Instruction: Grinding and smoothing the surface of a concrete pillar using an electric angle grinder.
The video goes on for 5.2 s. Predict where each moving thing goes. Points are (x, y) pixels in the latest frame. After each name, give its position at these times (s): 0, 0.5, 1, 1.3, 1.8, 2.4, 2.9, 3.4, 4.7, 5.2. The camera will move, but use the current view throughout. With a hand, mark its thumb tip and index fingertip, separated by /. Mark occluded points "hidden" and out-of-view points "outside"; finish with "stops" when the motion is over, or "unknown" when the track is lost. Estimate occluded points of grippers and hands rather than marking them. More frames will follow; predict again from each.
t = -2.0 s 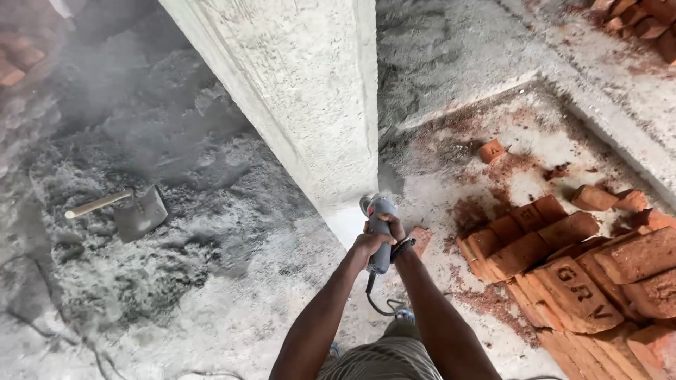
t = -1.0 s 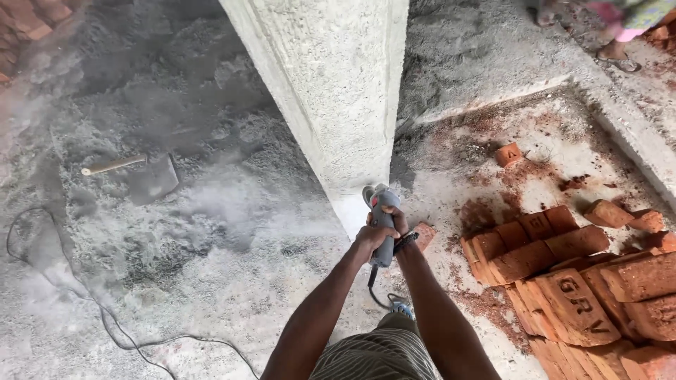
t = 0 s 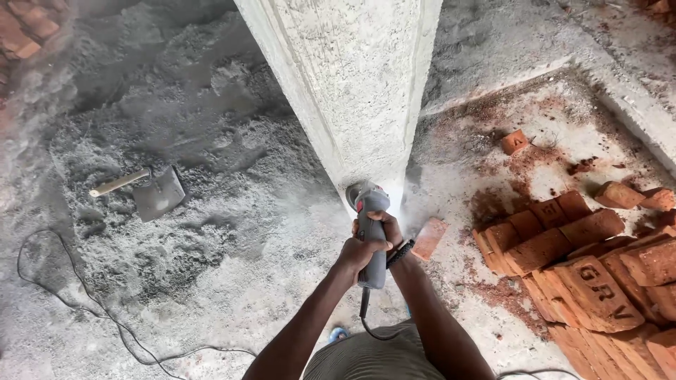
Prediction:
grey corded angle grinder: (371, 231) (370, 227) (398, 223) (400, 223) (400, 224) (394, 226) (410, 213) (415, 209) (398, 220) (400, 213)
left hand: (387, 244)/(377, 246) (387, 244)/(377, 248) (410, 238)/(400, 242) (411, 238)/(400, 242) (413, 238)/(401, 240) (409, 237)/(401, 240) (423, 233)/(412, 235) (427, 228)/(419, 228) (417, 235)/(402, 231) (418, 242)/(404, 239)
right hand: (370, 213)/(359, 213) (372, 209)/(361, 211) (401, 208)/(392, 206) (402, 208)/(393, 205) (400, 207)/(390, 204) (393, 208)/(383, 207) (410, 198)/(400, 195) (417, 191)/(408, 187) (401, 198)/(389, 198) (400, 196)/(386, 193)

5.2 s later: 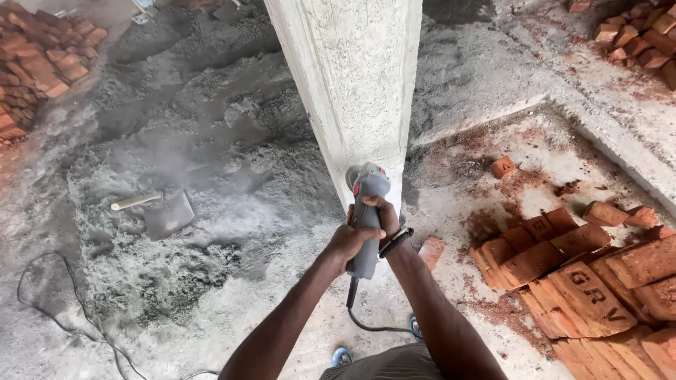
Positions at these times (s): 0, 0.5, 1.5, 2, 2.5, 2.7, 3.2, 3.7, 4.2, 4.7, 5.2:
grey corded angle grinder: (367, 217) (361, 220) (398, 194) (396, 190) (388, 201) (388, 199) (387, 203) (409, 188) (404, 180) (400, 207) (393, 188)
left hand: (380, 240)/(372, 243) (377, 234)/(366, 236) (411, 202)/(399, 209) (411, 199)/(401, 208) (401, 213)/(388, 218) (401, 211)/(389, 217) (402, 214)/(389, 217) (423, 198)/(414, 206) (417, 196)/(408, 205) (395, 229)/(405, 232) (379, 206)/(403, 202)
right hand: (367, 202)/(355, 202) (362, 199)/(354, 199) (403, 174)/(394, 173) (402, 170)/(393, 169) (391, 183)/(382, 182) (390, 182)/(382, 180) (388, 181)/(381, 181) (410, 165)/(402, 166) (405, 163)/(398, 163) (386, 210)/(389, 193) (373, 195)/(388, 175)

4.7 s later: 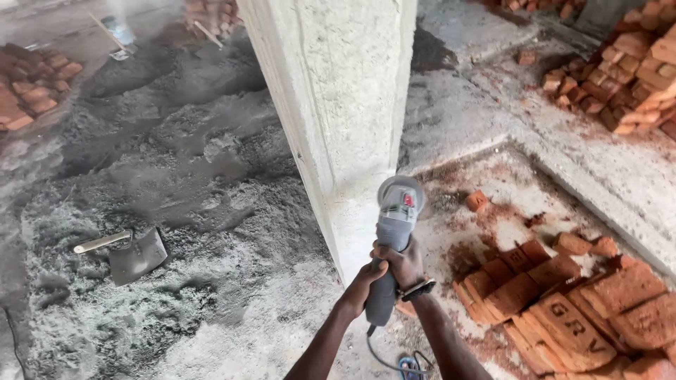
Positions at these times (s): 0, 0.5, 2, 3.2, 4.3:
grey corded angle grinder: (391, 245) (381, 224) (391, 261) (419, 254) (418, 257)
left hand: (387, 268)/(395, 269) (367, 242)/(390, 236) (392, 287)/(402, 284) (442, 267)/(434, 265) (428, 311)/(425, 288)
right hand: (380, 250)/(381, 231) (363, 233)/(378, 212) (381, 271)/(384, 252) (414, 241)/(400, 238) (408, 261)/(408, 241)

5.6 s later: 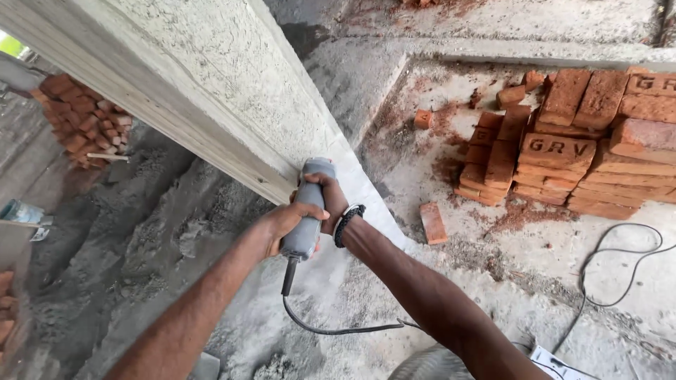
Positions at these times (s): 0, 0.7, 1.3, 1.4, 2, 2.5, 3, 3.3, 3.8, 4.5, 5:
grey corded angle grinder: (308, 206) (286, 210) (275, 222) (287, 228) (284, 213) (283, 212) (275, 198) (255, 172) (250, 178) (197, 147) (199, 153)
left hand: (323, 218)/(318, 228) (304, 225)/(295, 232) (294, 251)/(287, 246) (304, 269)/(300, 253) (321, 258)/(311, 232) (324, 259)/(316, 234) (319, 244)/(309, 214) (297, 217)/(292, 194) (290, 215)/(292, 199) (248, 194)/(249, 180) (253, 190)/(252, 176)
right hand: (306, 179)/(299, 182) (283, 177)/(276, 177) (269, 195)/(262, 200) (276, 213)/(270, 206) (272, 238)/(278, 206) (273, 234)/(279, 208) (264, 222)/(272, 192) (239, 193)/(253, 162) (233, 199)/(247, 172) (173, 178)/(193, 143) (181, 174)/(191, 140)

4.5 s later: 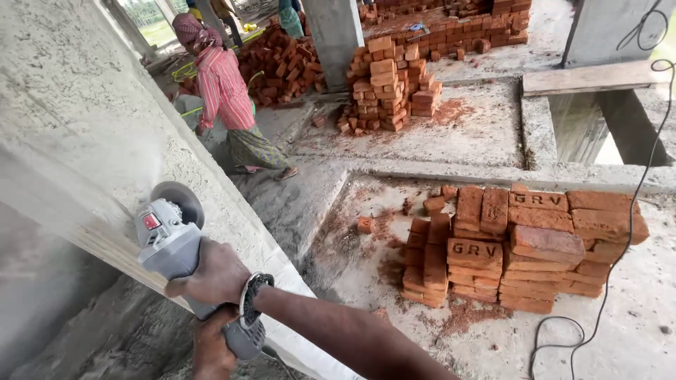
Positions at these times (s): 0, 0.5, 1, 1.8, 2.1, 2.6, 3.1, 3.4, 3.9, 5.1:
grey corded angle grinder: (190, 264) (195, 268) (168, 267) (109, 229) (102, 236) (57, 204) (11, 201) (11, 201) outside outside
left hand: (231, 309)/(231, 295) (242, 300)/(241, 286) (210, 305)/(213, 298) (153, 265)/(165, 257) (145, 267)/(159, 259) (106, 240)/(123, 230) (50, 227)/(76, 220) (28, 215)/(66, 211) outside/(25, 193) outside
right hand: (174, 291)/(191, 259) (179, 288)/(188, 257) (145, 289)/(162, 268) (68, 243)/(106, 220) (61, 248)/(103, 226) (4, 222)/(47, 195) outside/(12, 176) outside outside outside

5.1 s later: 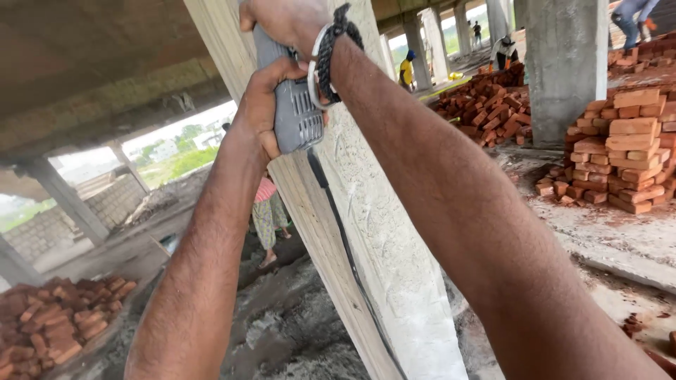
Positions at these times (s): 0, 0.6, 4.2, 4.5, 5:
grey corded angle grinder: (285, 76) (277, 57) outside outside (267, 1)
left hand: (301, 61)/(318, 69) (293, 44)/(310, 52) outside outside outside
right hand: (241, 19)/(257, 22) outside unknown

